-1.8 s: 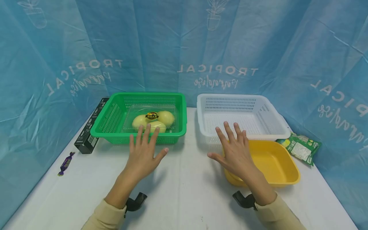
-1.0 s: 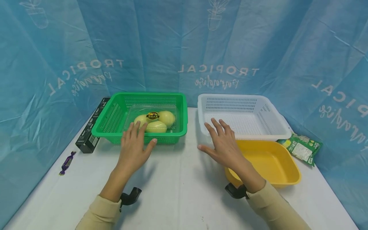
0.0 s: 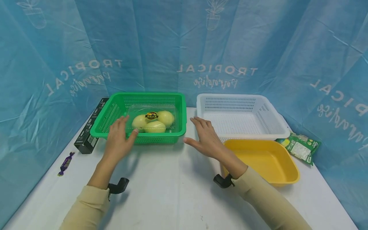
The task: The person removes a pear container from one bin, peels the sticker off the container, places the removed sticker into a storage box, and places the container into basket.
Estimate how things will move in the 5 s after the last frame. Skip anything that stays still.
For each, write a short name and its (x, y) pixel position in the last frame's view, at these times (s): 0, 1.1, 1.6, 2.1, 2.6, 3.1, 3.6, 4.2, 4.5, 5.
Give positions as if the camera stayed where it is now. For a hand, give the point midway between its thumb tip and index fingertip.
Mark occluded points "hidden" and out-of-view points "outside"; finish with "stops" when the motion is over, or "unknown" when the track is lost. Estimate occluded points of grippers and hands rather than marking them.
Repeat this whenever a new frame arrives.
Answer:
left hand: (130, 122) (126, 114) (126, 113) (128, 113) (129, 114) (130, 115) (131, 115) (130, 113) (130, 111) (131, 108)
right hand: (183, 128) (176, 125) stops

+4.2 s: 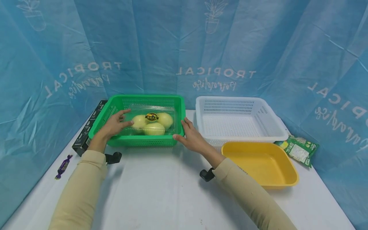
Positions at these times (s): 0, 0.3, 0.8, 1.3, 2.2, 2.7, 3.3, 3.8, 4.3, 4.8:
clear plastic container of pears: (150, 121) (150, 120) (151, 118) (151, 117) (151, 116) (145, 111) (141, 109) (140, 115) (143, 126) (145, 141)
black and gold sticker: (152, 117) (152, 116) (154, 114) (155, 113) (155, 113) (148, 105) (143, 101) (142, 107) (143, 118) (146, 133)
left hand: (129, 115) (129, 113) (130, 110) (132, 107) (129, 106) (118, 101) (110, 101) (105, 107) (102, 120) (104, 136)

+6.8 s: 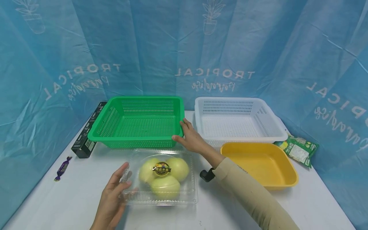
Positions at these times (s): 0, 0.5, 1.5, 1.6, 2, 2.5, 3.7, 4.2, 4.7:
clear plastic container of pears: (161, 176) (166, 177) (172, 178) (174, 178) (174, 178) hidden (174, 178) hidden hidden
black and gold sticker: (162, 169) (167, 170) (172, 171) stops
left hand: (127, 170) (134, 171) (141, 170) (143, 170) (146, 169) unknown
right hand: (173, 128) (173, 128) (173, 129) (173, 129) (174, 129) (174, 129) (172, 143) (167, 158) (164, 168)

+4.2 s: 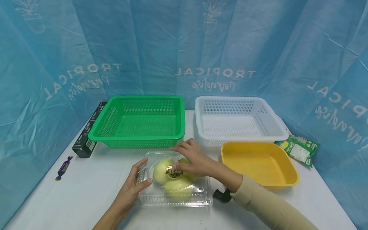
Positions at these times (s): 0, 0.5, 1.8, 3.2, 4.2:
black and gold sticker: (174, 171) (174, 171) (174, 170) (174, 170) (180, 163)
right hand: (167, 157) (165, 168) (168, 172) (170, 173) (177, 164)

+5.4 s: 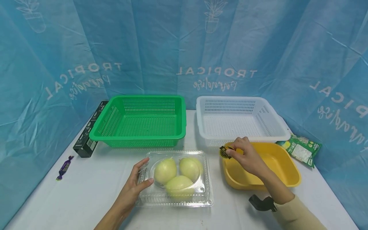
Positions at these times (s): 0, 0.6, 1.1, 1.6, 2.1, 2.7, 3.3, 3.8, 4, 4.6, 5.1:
black and gold sticker: (227, 152) (242, 158) (247, 165) (248, 168) (249, 170) stops
right hand: (223, 153) (238, 158) (243, 166) (245, 168) (245, 169) (243, 168) (243, 166) (251, 159) (257, 154) (268, 139) (272, 130)

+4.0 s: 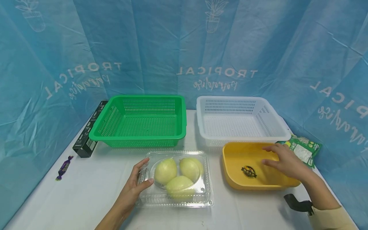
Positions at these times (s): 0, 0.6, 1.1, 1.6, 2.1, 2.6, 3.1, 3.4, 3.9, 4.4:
clear plastic container of pears: hidden hidden (175, 178) (176, 178) (176, 178) (176, 178) (176, 179) (178, 178) (179, 178) (178, 169)
right hand: (257, 155) (268, 139) (273, 130) stops

